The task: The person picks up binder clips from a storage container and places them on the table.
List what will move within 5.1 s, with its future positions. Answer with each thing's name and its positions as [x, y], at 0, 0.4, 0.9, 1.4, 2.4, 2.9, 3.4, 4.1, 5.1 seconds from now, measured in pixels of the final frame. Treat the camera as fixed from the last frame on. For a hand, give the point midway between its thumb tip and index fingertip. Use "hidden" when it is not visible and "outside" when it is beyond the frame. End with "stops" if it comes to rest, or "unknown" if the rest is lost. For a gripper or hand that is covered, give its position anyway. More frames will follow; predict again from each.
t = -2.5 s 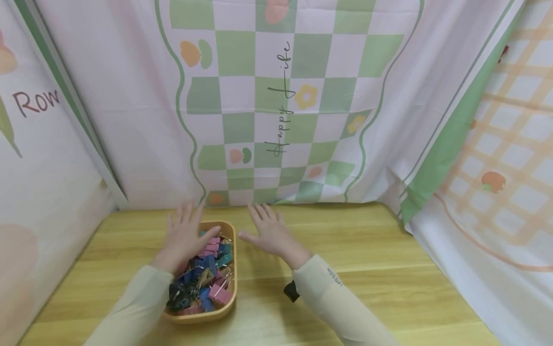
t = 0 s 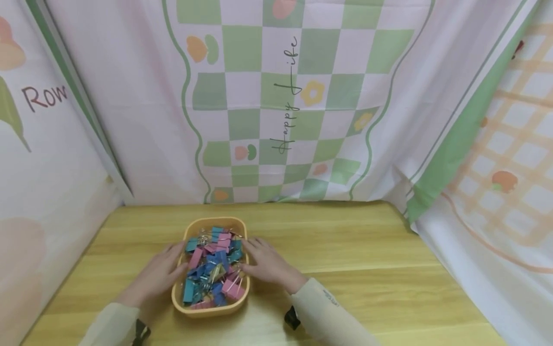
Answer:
orange plastic container: [213, 266] [226, 265] [241, 264] [247, 263] stops
blue binder clip: [220, 259] [220, 259] [220, 259] [220, 259] [220, 259] [220, 259] [254, 255] [261, 230] [284, 229]
left hand: [199, 250] [213, 250] [228, 249] stops

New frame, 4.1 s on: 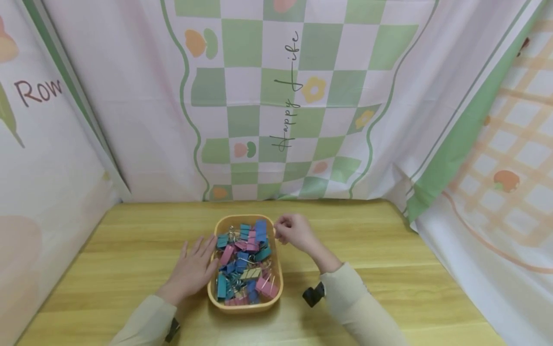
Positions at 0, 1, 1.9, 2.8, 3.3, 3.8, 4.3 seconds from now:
blue binder clip: [261, 230] [284, 229] [286, 235] stops
right hand: [286, 227] [305, 221] [306, 226] [293, 208] [266, 226] [259, 255] [275, 265]

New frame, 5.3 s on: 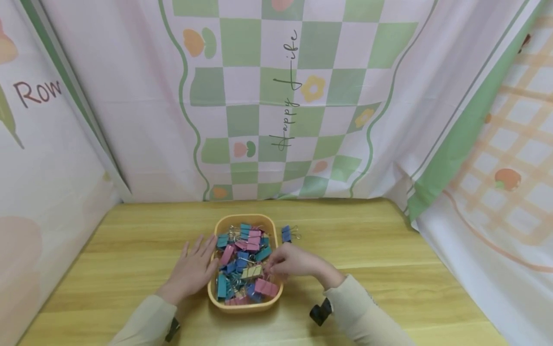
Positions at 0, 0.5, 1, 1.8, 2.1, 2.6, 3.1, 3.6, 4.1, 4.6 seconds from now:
pink binder clip: [266, 287] [266, 282] [266, 283] [267, 271] [267, 279] [268, 288] [268, 280] [276, 242] [295, 219] [309, 217]
right hand: [280, 273] [280, 263] [279, 263] [281, 257] [279, 265] [277, 273] [277, 265] [297, 231] [319, 213] [333, 212]

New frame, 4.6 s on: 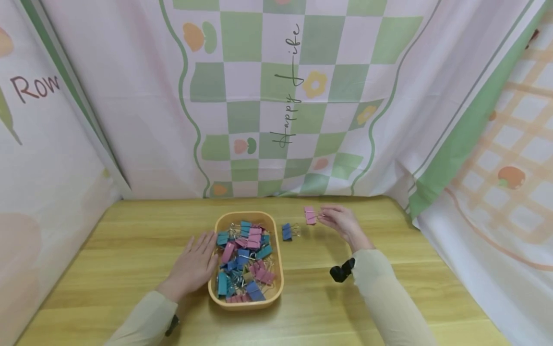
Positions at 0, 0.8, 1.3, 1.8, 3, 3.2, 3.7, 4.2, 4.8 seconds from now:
pink binder clip: [310, 215] [309, 231] stops
blue binder clip: [255, 292] [255, 292] [255, 292] [255, 292] [255, 292] [255, 292] [255, 292] [252, 290] [255, 276]
right hand: [334, 210] [330, 223] [334, 218] [320, 200] [271, 269] [269, 276] [275, 290] [273, 283] [275, 261]

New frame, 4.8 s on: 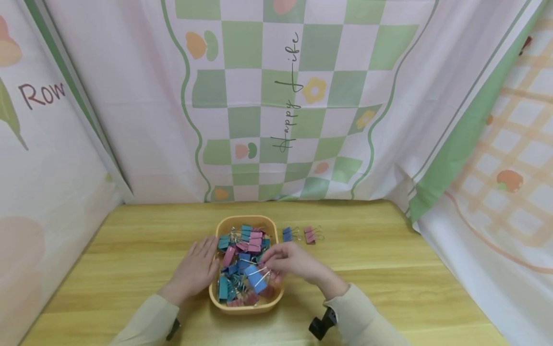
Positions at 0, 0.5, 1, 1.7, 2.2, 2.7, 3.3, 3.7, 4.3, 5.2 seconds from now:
blue binder clip: [256, 279] [273, 244] [300, 219] [325, 217] [330, 229] [331, 234] stops
right hand: [275, 264] [296, 234] [324, 210] [349, 211] [353, 220] [352, 226] [362, 216] [342, 200] [293, 225] [256, 271]

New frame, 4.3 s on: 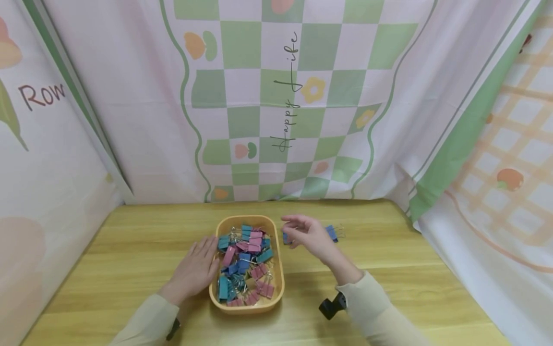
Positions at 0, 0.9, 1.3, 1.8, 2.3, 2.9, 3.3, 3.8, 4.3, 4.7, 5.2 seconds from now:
yellow binder clip: [251, 283] hidden hidden [251, 285] [255, 271] [267, 242] [288, 223] [314, 214] [343, 214] [358, 220] [353, 226]
right hand: [293, 224] [256, 271] [255, 277] [255, 275] [264, 258] [285, 233] [306, 221] [334, 215] [362, 211] [374, 216] [372, 226]

